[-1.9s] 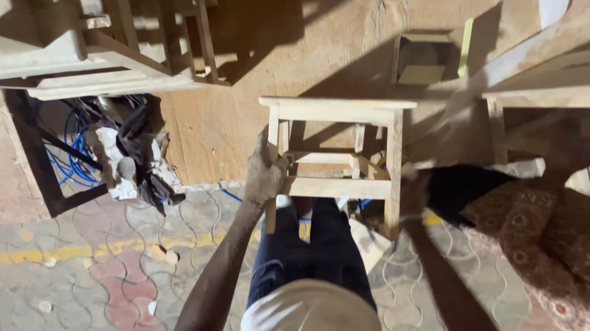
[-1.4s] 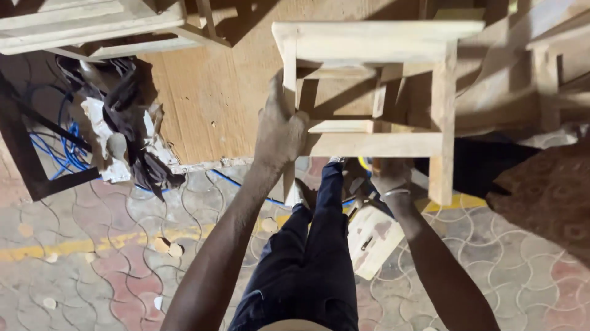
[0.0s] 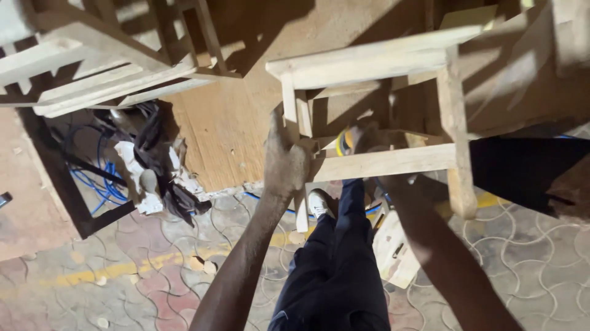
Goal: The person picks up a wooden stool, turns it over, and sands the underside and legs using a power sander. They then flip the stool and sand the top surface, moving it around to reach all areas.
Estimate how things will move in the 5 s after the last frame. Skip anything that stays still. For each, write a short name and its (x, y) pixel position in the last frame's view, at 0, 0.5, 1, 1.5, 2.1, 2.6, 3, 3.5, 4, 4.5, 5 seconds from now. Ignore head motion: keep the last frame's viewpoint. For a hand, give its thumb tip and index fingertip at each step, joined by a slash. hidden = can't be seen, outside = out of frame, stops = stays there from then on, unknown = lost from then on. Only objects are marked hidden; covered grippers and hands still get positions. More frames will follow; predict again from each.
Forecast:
small wooden stool with slotted seat: (373, 120) (371, 106) (354, 110) (379, 107) (379, 111) (374, 101) (377, 99) (383, 93) (399, 102) (362, 119) (370, 114)
yellow and orange power sander with blue hose: (352, 142) (379, 191) (503, 189) (374, 94) (292, 128) (285, 136) (283, 133) (307, 174) (379, 140) (426, 124) (489, 105)
left hand: (303, 142)/(295, 96) (395, 129)/(364, 69) (305, 132)/(304, 125) (313, 150)/(318, 135) (305, 150)/(313, 137) (304, 147)/(309, 135) (303, 147)/(309, 134) (316, 154)/(316, 141) (318, 143)/(321, 135) (300, 149)/(307, 144) (319, 153)/(301, 145)
right hand: (362, 149)/(366, 127) (377, 192)/(390, 171) (478, 197)/(537, 187) (375, 115)/(377, 65) (301, 162)/(285, 118) (290, 160)/(279, 132) (291, 158)/(275, 136) (311, 187)/(292, 168) (377, 161)/(383, 126) (417, 142)/(437, 115) (460, 115)/(511, 81)

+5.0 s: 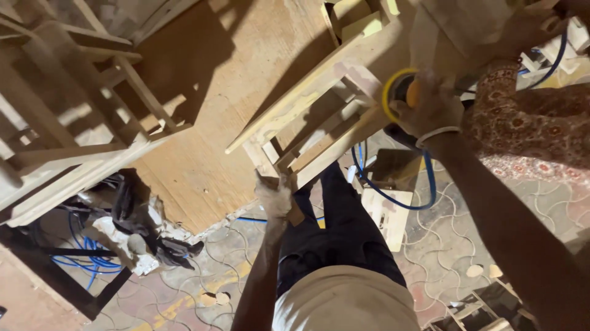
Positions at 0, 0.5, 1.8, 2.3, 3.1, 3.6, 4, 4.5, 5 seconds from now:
small wooden stool with slotted seat: (318, 124) (315, 126) (321, 128) (322, 111) (325, 97) (322, 103) (312, 115) (303, 120) (306, 108)
yellow and orange power sander with blue hose: (407, 95) (396, 98) (374, 72) (276, 140) (275, 128) (320, 91) (377, 53) (407, 108) (413, 101)
left hand: (284, 171)/(267, 168) (286, 168)/(271, 170) (290, 168)/(275, 165) (253, 171)/(266, 155) (246, 168)/(259, 149) (285, 155)/(274, 156) (281, 160)/(266, 161) (272, 167)/(265, 175) (272, 155)/(261, 158)
right hand: (388, 109)/(418, 71) (384, 113)/(400, 83) (366, 96)/(367, 50) (288, 151)/(261, 119) (289, 144)/(271, 114) (323, 111)/(320, 66) (373, 64)/(382, 36) (395, 123)/(413, 99) (398, 116)/(420, 91)

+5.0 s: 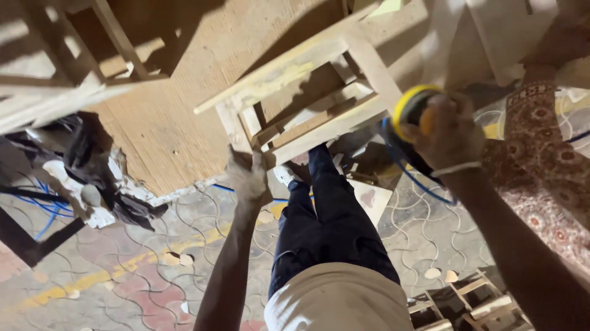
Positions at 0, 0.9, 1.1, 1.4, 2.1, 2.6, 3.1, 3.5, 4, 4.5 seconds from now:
small wooden stool with slotted seat: (302, 101) (313, 82) (313, 86) (307, 96) (314, 83) (301, 98) (306, 93) (302, 106) (300, 97) (288, 111)
yellow and orange power sander with blue hose: (420, 115) (305, 153) (304, 135) (351, 118) (203, 86) (364, 2) (192, 99) (374, 2) (397, 81) (439, 152)
left hand: (258, 149)/(246, 149) (254, 146)/(239, 132) (253, 140)/(239, 127) (260, 145)/(237, 140) (266, 152)/(249, 138) (256, 153)/(242, 143) (263, 156)/(249, 143) (257, 159)/(236, 145) (304, 135)/(278, 108) (235, 128)/(228, 119)
right hand: (401, 129)/(430, 105) (306, 171)/(304, 146) (302, 148)/(302, 112) (345, 132)/(358, 99) (218, 110)/(188, 82) (333, 11)/outside (203, 125)/(168, 90) (361, 14)/outside (391, 89)/(412, 69) (418, 155)/(467, 144)

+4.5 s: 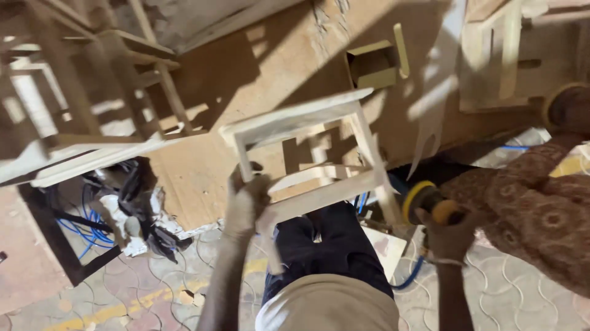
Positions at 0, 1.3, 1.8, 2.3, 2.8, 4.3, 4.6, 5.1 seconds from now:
yellow and orange power sander with blue hose: (433, 208) (235, 201) (233, 218) (345, 199) (329, 195) (396, 222) (373, 193) (281, 162)
left hand: (267, 175)/(262, 168) (275, 208)/(265, 190) (261, 186)/(243, 172) (247, 186)/(273, 189) (239, 190)/(264, 193) (259, 193)/(262, 174) (262, 194)/(264, 178) (278, 221)/(272, 183)
right hand: (415, 209)/(457, 203) (239, 221)/(231, 181) (239, 237)/(221, 193) (335, 216)/(346, 175) (325, 215)/(336, 181) (389, 239)/(401, 211) (363, 207)/(385, 178) (275, 178)/(290, 127)

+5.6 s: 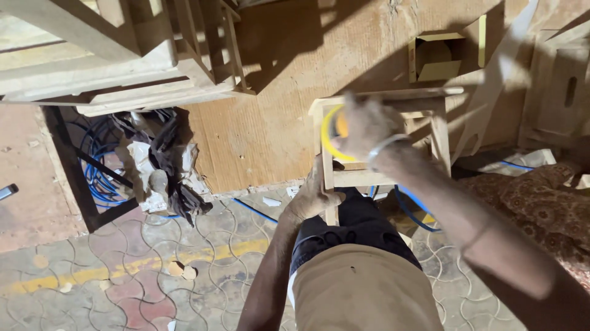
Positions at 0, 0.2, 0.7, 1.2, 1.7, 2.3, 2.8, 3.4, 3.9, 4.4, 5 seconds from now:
small wooden stool with slotted seat: (385, 143) (387, 143) (383, 140) (384, 149) (391, 137) (388, 137) (390, 141) (389, 142) (384, 137) (389, 135) (397, 132)
yellow and orange power sander with blue hose: (343, 131) (393, 124) (471, 140) (384, 185) (376, 196) (335, 179) (347, 160) (337, 144) (360, 137) (444, 200) (338, 89)
left hand: (341, 198)/(335, 152) (340, 198)/(337, 155) (339, 187)/(333, 154) (341, 157)/(322, 127) (344, 153)/(328, 117) (344, 154)/(328, 117) (350, 148)/(330, 119) (349, 147)/(328, 119) (339, 146)/(322, 115) (345, 150)/(336, 130) (345, 153)/(332, 129)
right hand: (335, 142)/(355, 102) (382, 138)/(409, 104) (461, 142)/(462, 125) (374, 200)/(383, 187) (368, 192)/(381, 182) (333, 192)/(334, 179) (344, 165)/(349, 153) (337, 148)/(344, 137) (359, 146)/(367, 127) (439, 217)/(452, 187) (350, 100)/(331, 75)

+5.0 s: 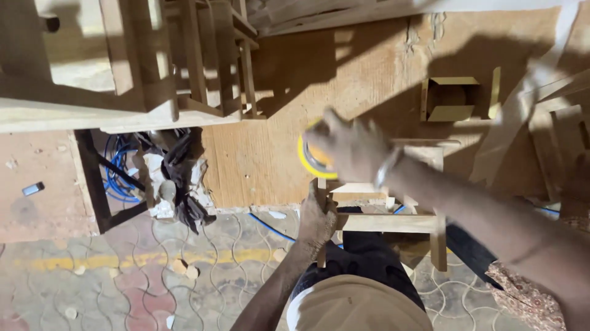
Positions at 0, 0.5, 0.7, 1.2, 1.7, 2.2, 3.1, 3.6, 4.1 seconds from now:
small wooden stool with slotted seat: (380, 188) (379, 198) (378, 194) (371, 190) (358, 186) (340, 161) (366, 209) (346, 165) (360, 174)
yellow and orange power sander with blue hose: (323, 150) (427, 141) (449, 150) (445, 194) (436, 258) (443, 261) (464, 250) (501, 250) (415, 186)
left hand: (329, 203)/(319, 178) (329, 205)/(325, 184) (325, 210)/(323, 185) (371, 197)/(356, 166) (368, 182)/(374, 179) (293, 197)/(293, 195) (312, 200)/(316, 189) (289, 161)/(296, 154) (298, 161)/(290, 153)
right hand: (333, 162)/(317, 137) (434, 161)/(419, 134) (453, 175)/(450, 151) (438, 202)/(470, 179) (423, 263)/(456, 256) (429, 266)/(466, 256) (450, 252)/(492, 253) (479, 251)/(527, 252) (405, 194)/(437, 167)

